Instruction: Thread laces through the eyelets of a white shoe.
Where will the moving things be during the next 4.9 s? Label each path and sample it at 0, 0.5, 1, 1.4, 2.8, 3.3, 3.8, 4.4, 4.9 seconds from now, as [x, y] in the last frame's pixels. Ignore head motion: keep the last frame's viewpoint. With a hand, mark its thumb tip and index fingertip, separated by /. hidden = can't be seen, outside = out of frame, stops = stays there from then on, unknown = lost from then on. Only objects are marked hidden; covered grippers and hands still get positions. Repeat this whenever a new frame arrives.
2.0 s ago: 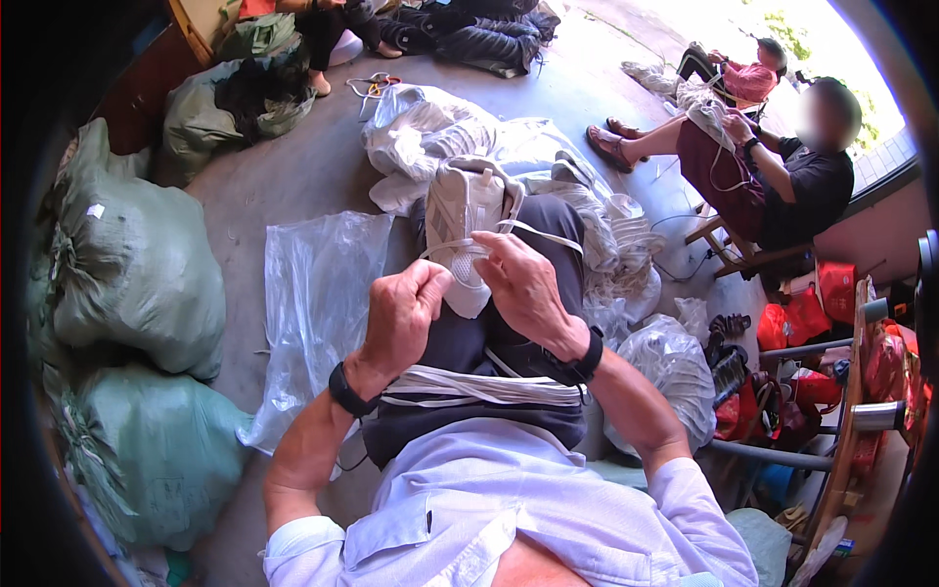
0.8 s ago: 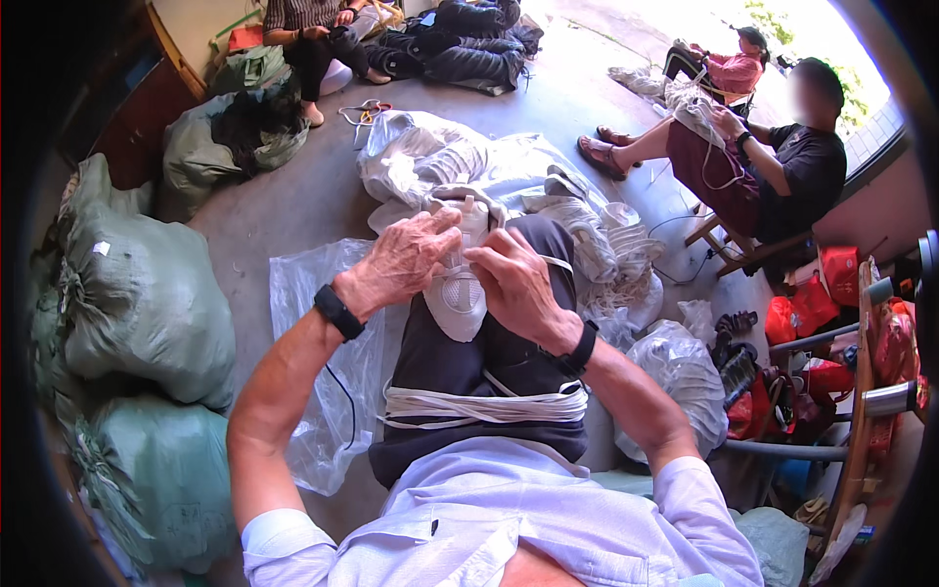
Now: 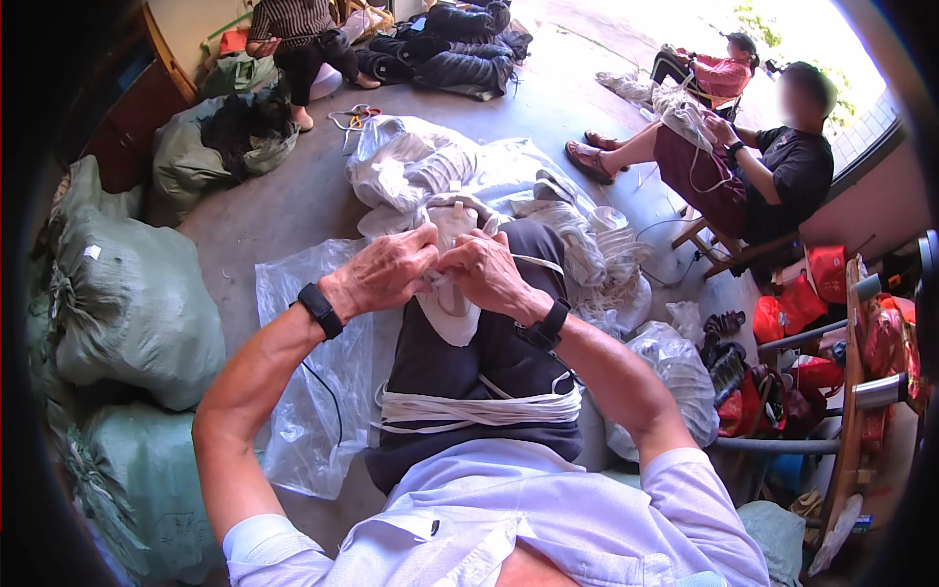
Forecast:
white shoelace: [443, 274] [443, 273] [506, 248] [510, 262] [451, 273] [488, 258] [497, 259] [499, 244] [506, 244]
left hand: [432, 285]/[428, 266] [440, 281]/[435, 264] [437, 282]/[435, 267] [429, 279]/[435, 235] [433, 283]/[433, 280] [450, 290]/[440, 284] [453, 297]/[438, 289] [456, 236]/[455, 231] [471, 243]/[470, 240]
right hand: [449, 275]/[442, 275] [450, 266]/[446, 267] [690, 163]/[691, 149] [690, 206]/[688, 193] [495, 268]/[488, 262] [598, 217]/[595, 209] [610, 231]/[606, 238] [687, 163]/[658, 141] [738, 186]/[712, 176]

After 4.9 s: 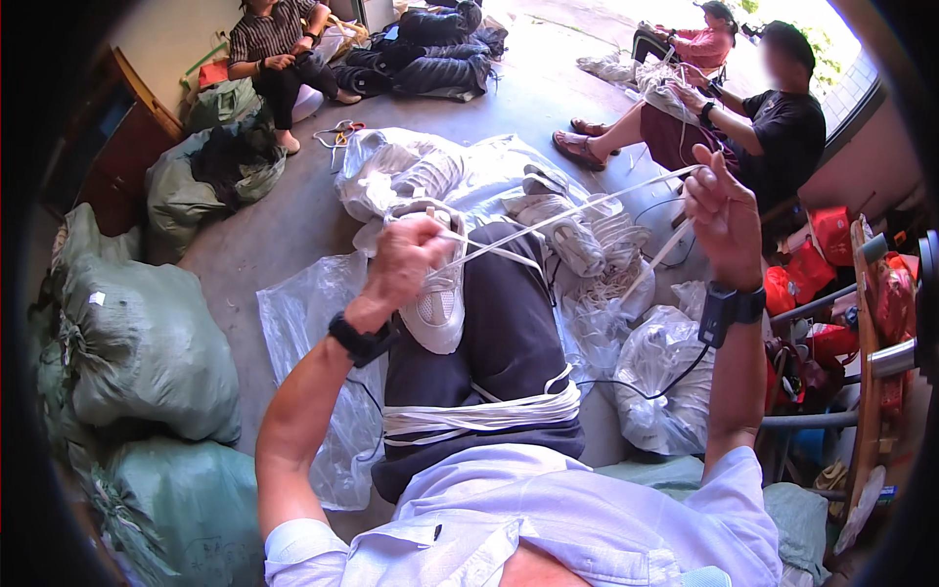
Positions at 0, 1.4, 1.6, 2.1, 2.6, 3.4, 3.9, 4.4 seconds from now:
white shoelace: [484, 248] [427, 277] [428, 279] [433, 280] [407, 286] [424, 281] [430, 278] [432, 281]
left hand: [452, 250]/[452, 246] [89, 287]/[97, 280] [98, 293]/[108, 291] [79, 333]/[85, 324] [80, 386]/[85, 372] [335, 285]/[343, 284] [401, 282]/[401, 288] [409, 267]/[404, 257]
right hand: [721, 158]/[692, 150] [814, 217]/[804, 200] [804, 213]/[795, 197] [767, 208]/[760, 205] [480, 272]/[481, 270] [461, 277]/[463, 274] [465, 275]/[464, 273] [469, 274]/[462, 248]

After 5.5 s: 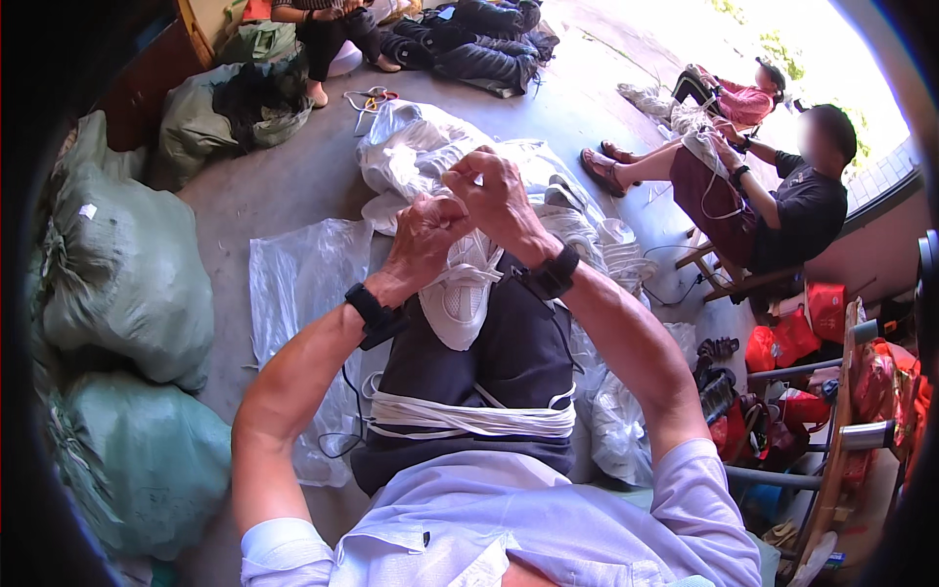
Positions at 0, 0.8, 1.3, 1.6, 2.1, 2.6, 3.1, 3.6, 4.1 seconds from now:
white shoelace: [464, 270] [472, 263] [490, 264] [487, 266] [500, 268] [485, 266] [486, 270] [480, 267] [478, 267]
left hand: [475, 223]/[470, 226] [464, 199]/[468, 206] [469, 202]/[471, 206] [468, 221]/[449, 205] [453, 258]/[441, 255] [441, 260]/[432, 257] [455, 243]/[464, 226] [458, 235]/[462, 220] [463, 233]/[466, 222]
right hand: [457, 179]/[460, 176] [623, 223]/[615, 220] [731, 256]/[734, 260] [721, 272]/[723, 274] [586, 262]/[588, 257] [554, 246]/[560, 246] [523, 282]/[531, 279] [511, 276]/[520, 272] [517, 258]/[531, 277]

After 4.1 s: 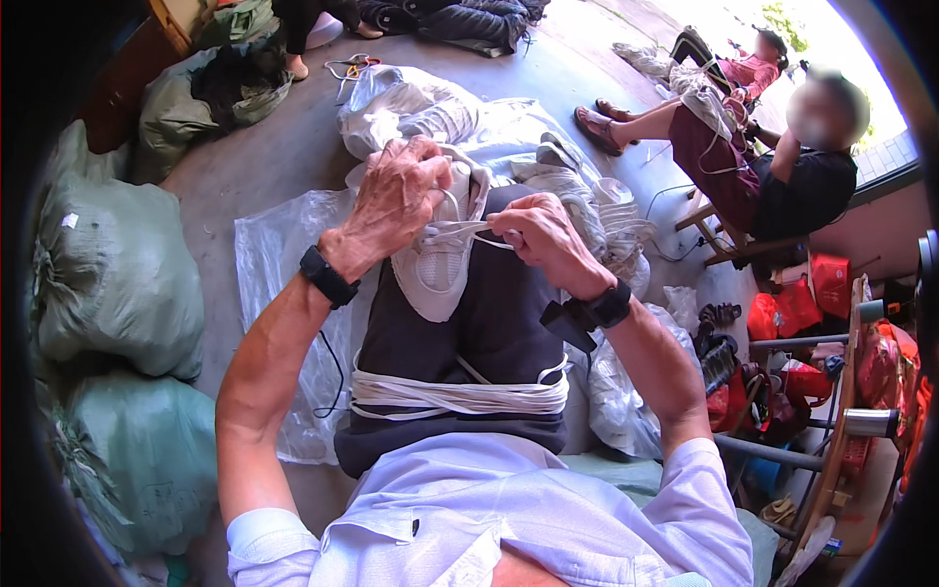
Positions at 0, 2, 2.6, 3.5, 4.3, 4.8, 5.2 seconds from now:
white shoelace: [455, 232] [451, 235] [450, 229] [416, 214] [391, 217] [465, 225] [466, 221]
left hand: [437, 197]/[439, 185] [422, 222]/[438, 202] [426, 217]/[444, 201] [157, 139]/[155, 139] [124, 203]/[120, 192] [432, 235]/[442, 209] [428, 219]/[430, 205]
right hand: [496, 221]/[513, 240] [470, 229]/[476, 269] [482, 241]/[480, 233] [480, 247]/[478, 241] [493, 234]/[493, 226] [548, 224]/[550, 220] [554, 229]/[561, 231]

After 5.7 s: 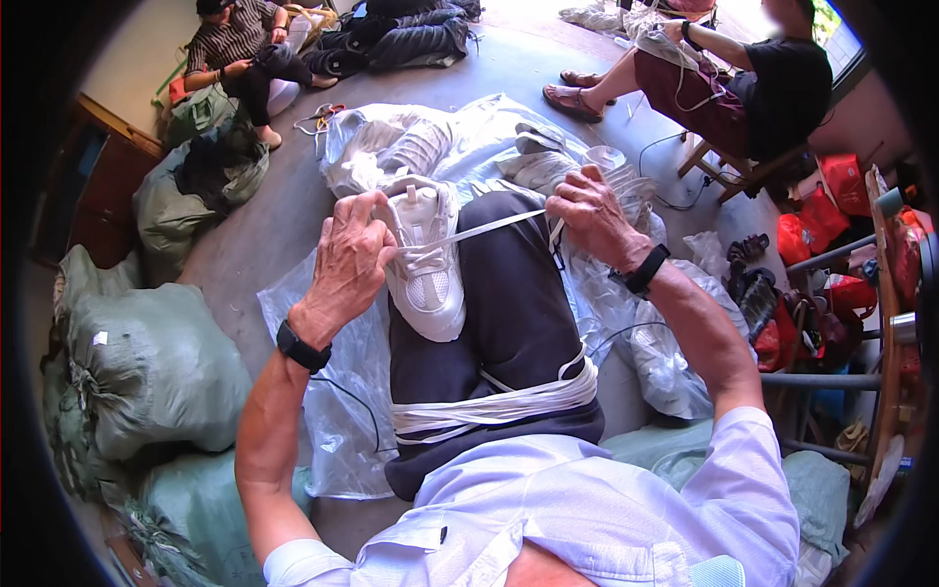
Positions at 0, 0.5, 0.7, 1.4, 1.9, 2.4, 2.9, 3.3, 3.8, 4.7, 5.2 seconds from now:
white shoelace: [448, 242] [457, 239] [455, 240] [438, 246] [415, 253] [396, 256] [410, 259] [422, 255] [424, 256] [442, 267] [434, 261]
left hand: [390, 250]/[384, 248] [374, 264]/[381, 274] [382, 259]/[398, 268] [198, 321]/[202, 311] [144, 408]/[144, 399] [150, 401]/[154, 395] [347, 258]/[355, 257] [392, 260]/[394, 271] [396, 249]/[392, 247] [422, 258]/[417, 252] [427, 216]/[426, 216]
right hand: [566, 213]/[554, 210] [625, 190]/[625, 191] [666, 183]/[661, 179] [777, 186]/[772, 180] [615, 164]/[608, 160] [467, 242]/[462, 245] [459, 244]/[468, 244] [461, 244]/[467, 243] [465, 244]/[460, 225] [467, 244]/[471, 243] [388, 189]/[399, 185]

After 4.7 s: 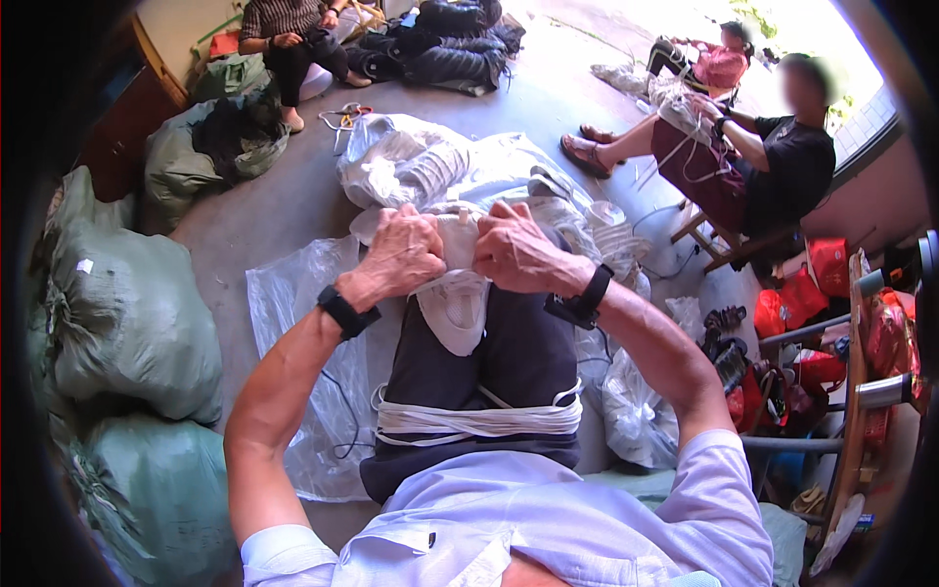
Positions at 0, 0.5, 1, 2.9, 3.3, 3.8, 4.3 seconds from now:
white shoelace: [456, 282] [451, 274] [431, 278] [455, 268] [449, 269] [415, 256] [422, 256]
left hand: [439, 268]/[434, 262] [455, 230]/[452, 230] [443, 214]/[449, 216] [440, 206]/[447, 206] [373, 177]/[378, 174] [90, 234]/[92, 241] [87, 238]/[87, 247]
right hand: [485, 264]/[488, 265] [426, 195]/[434, 195] [454, 266]/[450, 258] [496, 278]/[502, 270] [507, 278]/[510, 273] [483, 279]/[479, 255] [534, 255]/[538, 256]

